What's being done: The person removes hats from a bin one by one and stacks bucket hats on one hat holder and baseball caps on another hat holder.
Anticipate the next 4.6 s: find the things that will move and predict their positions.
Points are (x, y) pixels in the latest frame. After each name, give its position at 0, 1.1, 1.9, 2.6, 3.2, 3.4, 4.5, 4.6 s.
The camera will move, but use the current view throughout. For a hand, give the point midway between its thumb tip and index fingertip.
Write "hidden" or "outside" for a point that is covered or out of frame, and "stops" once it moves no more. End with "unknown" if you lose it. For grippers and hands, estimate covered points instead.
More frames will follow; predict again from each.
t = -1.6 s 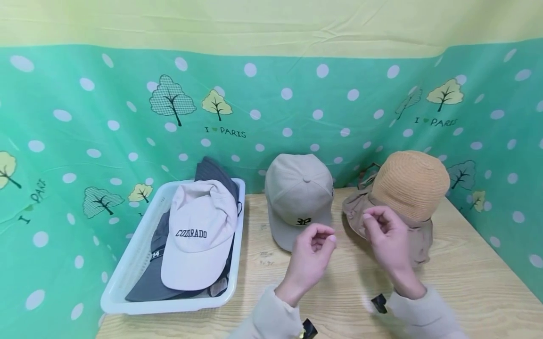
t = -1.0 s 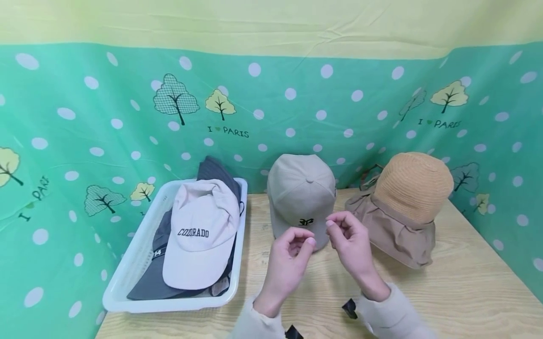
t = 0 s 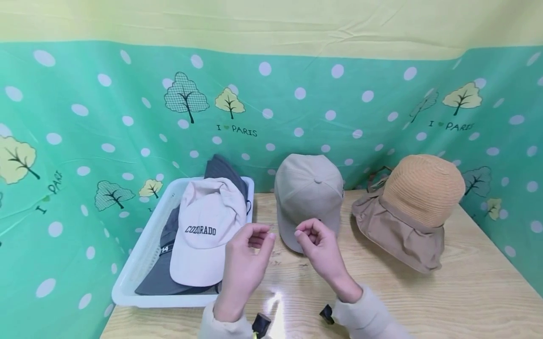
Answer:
white COLORADO baseball cap: (208, 227) (208, 227) (208, 227) (212, 217) (209, 218) (208, 220) (220, 219) (224, 219)
left hand: (269, 235) (225, 232) (223, 219) (224, 218) (219, 216) (217, 216) (222, 209) (223, 209)
right hand: (294, 235) (255, 248) (243, 248) stops

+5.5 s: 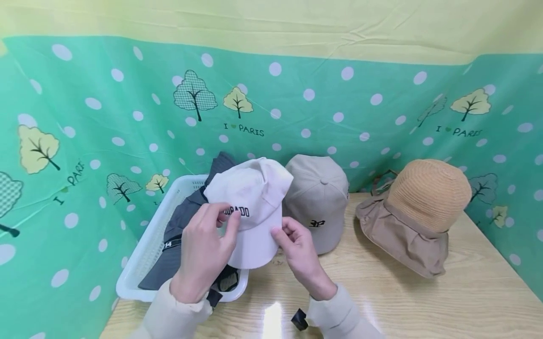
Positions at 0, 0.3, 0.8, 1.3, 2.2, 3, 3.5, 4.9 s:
white COLORADO baseball cap: (250, 207) (259, 202) (276, 199) (295, 196) (321, 192) (320, 191) (317, 191) (314, 199)
left hand: (230, 213) (220, 215) (235, 216) (254, 213) (282, 208) (287, 210) (283, 209) (283, 217)
right hand: (267, 230) (281, 223) (301, 218) (323, 212) (348, 204) (349, 205) (348, 204) (339, 215)

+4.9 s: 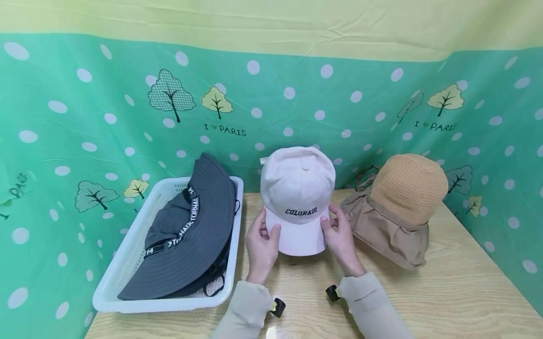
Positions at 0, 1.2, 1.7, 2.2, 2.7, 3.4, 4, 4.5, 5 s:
left hand: (268, 218) (266, 217) (267, 212) (266, 215) (263, 216) (264, 218) (277, 217) (280, 221) (275, 230)
right hand: (324, 212) (325, 211) (328, 207) (324, 209) (322, 216) (322, 220) (314, 222) (303, 226) (290, 234)

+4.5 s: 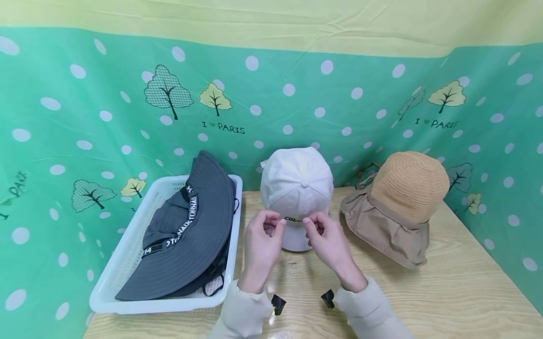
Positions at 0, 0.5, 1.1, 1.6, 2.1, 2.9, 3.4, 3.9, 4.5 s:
dark gray bucket hat with lettered band: (184, 234) (184, 234) (184, 234) (184, 234) (184, 234) (184, 234) (174, 223) (177, 219) (175, 218)
left hand: (279, 220) (274, 230) (252, 230) (238, 228) (233, 225) (216, 205) (224, 205) (226, 197) (218, 193)
right hand: (302, 225) (289, 233) (257, 242) (238, 248) (232, 256) (227, 255) stops

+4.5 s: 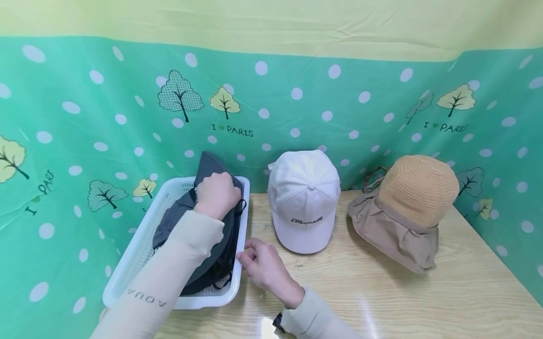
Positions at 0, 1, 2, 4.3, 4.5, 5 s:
dark gray bucket hat with lettered band: (187, 217) (200, 218) (220, 205) (225, 160) (226, 156) (215, 180)
left hand: (226, 194) (207, 197) (237, 207) (154, 246) stops
right hand: (235, 253) (236, 252) (242, 249) (290, 217) (289, 218) (295, 214)

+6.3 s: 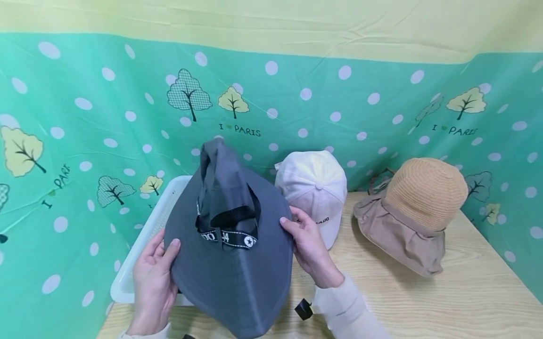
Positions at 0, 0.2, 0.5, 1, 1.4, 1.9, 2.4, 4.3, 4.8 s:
dark gray bucket hat with lettered band: (230, 226) (232, 226) (247, 226) (258, 223) (293, 216) (318, 216) (350, 215) (433, 194) (428, 191)
left hand: (168, 233) (170, 234) (184, 235) (189, 231) (227, 233) (252, 224) (279, 215) (362, 194) (360, 195)
right hand: (279, 214) (285, 209) (301, 204) (321, 200) (337, 201) (369, 206) (411, 216) unknown

